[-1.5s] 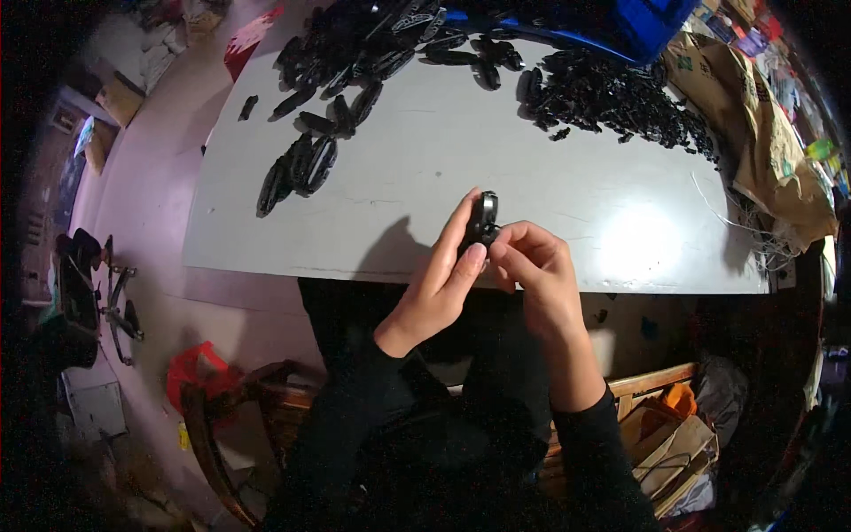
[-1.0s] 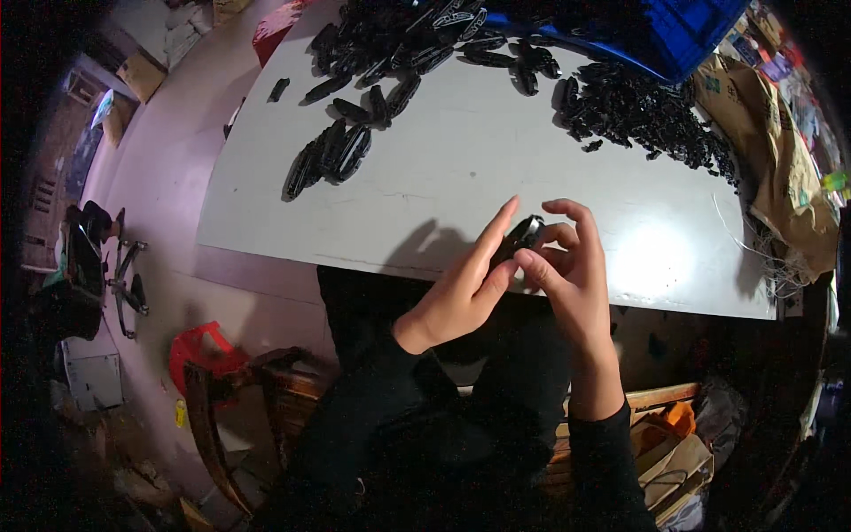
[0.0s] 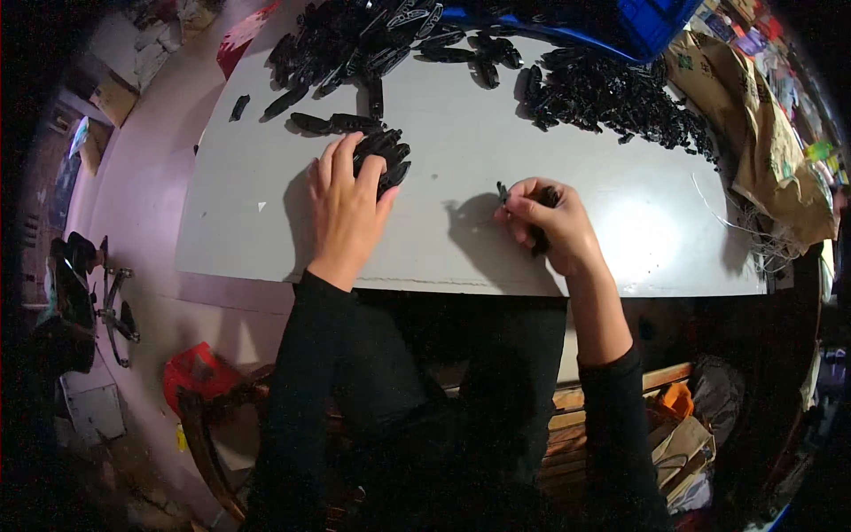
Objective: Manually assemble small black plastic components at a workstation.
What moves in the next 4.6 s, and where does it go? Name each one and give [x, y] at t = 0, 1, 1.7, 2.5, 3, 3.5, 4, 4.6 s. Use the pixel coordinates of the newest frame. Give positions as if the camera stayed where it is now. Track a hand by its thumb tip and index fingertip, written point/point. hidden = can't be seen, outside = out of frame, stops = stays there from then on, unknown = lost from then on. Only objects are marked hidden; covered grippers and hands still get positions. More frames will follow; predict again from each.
black oblong plastic housing: [543, 221] [519, 265] hidden hidden hidden hidden hidden hidden
black oblong plastic housing: hidden [477, 228] [586, 180] hidden hidden hidden hidden hidden
black oblong plastic housing: hidden hidden [375, 150] [420, 191] [464, 205] [450, 293] hidden hidden
black oblong plastic housing: [394, 176] [383, 165] [383, 165] [383, 165] [383, 165] [383, 165] [399, 188] [450, 215]
small black plastic clip: hidden hidden hidden hidden [569, 156] [569, 156] [571, 162] [472, 250]
left hand: [393, 189]/[383, 166] [472, 261]/[469, 196] [383, 161]/[370, 131] [403, 182]/[438, 188] [467, 223]/[460, 180] [439, 275]/[457, 228] [406, 206]/[385, 190] [446, 229]/[451, 203]
right hand: [512, 198]/[514, 201] [482, 258]/[477, 245] [587, 137]/[578, 139] [569, 130]/[572, 130] [472, 220]/[475, 229] [458, 308]/[460, 291] [565, 168]/[572, 170] [480, 251]/[481, 252]

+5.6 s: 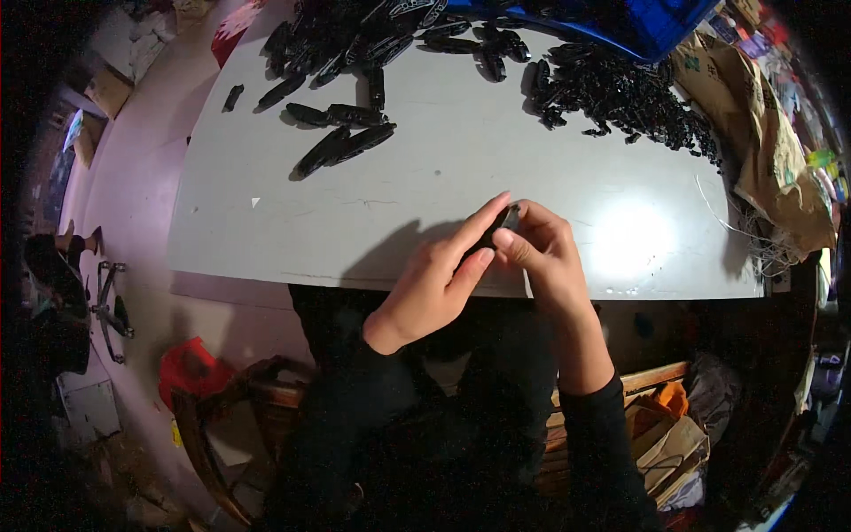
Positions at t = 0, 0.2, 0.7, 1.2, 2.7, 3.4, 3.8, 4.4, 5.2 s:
black oblong plastic housing: [495, 229] [553, 176] [584, 206] [536, 262] hidden hidden hidden hidden hidden
black oblong plastic housing: [362, 142] [362, 142] [402, 169] [465, 214] [479, 224] [613, 171] [594, 210] [532, 264] hidden
black oblong plastic housing: [320, 152] [320, 152] [320, 152] [320, 152] [320, 152] [322, 152] [408, 181] [478, 222] [486, 299]
small black plastic clip: hidden hidden [561, 159] [485, 242] [489, 239] hidden hidden hidden hidden
small black plastic clip: hidden hidden hidden hidden hidden hidden [565, 156] [490, 240] hidden
left hand: [488, 250]/[493, 197] [474, 202]/[464, 144] [404, 180]/[394, 161] [456, 215]/[465, 183] [480, 251]/[468, 188] [325, 169]/[311, 144] [404, 194]/[409, 172] [477, 246]/[461, 181] [466, 306]/[484, 245]
right hand: [495, 233]/[499, 232] [584, 167]/[569, 159] [572, 160]/[573, 163] [492, 249]/[497, 249] [486, 245]/[495, 253] [612, 126]/[613, 123] [568, 156]/[568, 163] [489, 255]/[493, 255] [474, 313]/[475, 298]

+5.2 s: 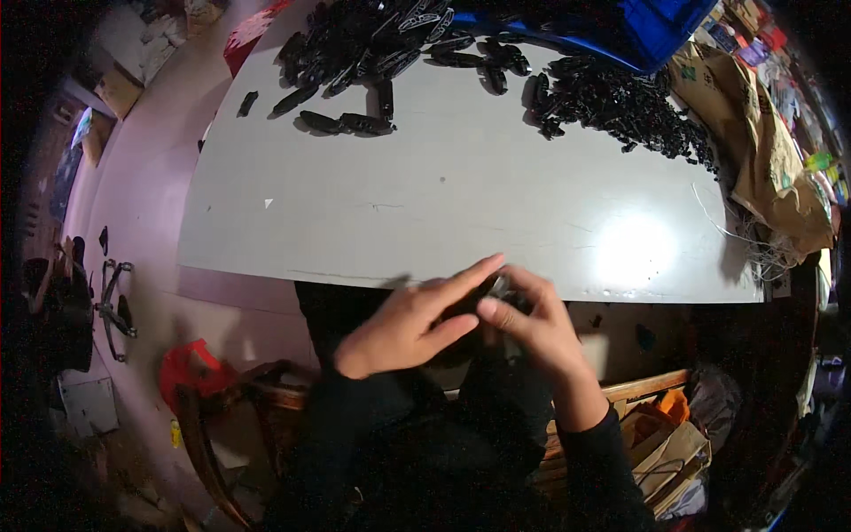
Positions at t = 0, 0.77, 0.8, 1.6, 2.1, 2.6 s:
black oblong plastic housing: [367, 125] [464, 131] [468, 128] [503, 114] [518, 174] [585, 152]
small black plastic clip: hidden [552, 126] [551, 127] [517, 149] hidden hidden
left hand: [469, 303]/[486, 246] [463, 122]/[457, 119] [465, 120]/[464, 119] [500, 131]/[498, 106] [515, 208]/[512, 156] [331, 150]/[326, 127]
right hand: [476, 310]/[478, 297] [555, 122]/[558, 115] [556, 121]/[557, 117] [518, 149]/[518, 152] [516, 183]/[520, 176] [564, 151]/[569, 141]

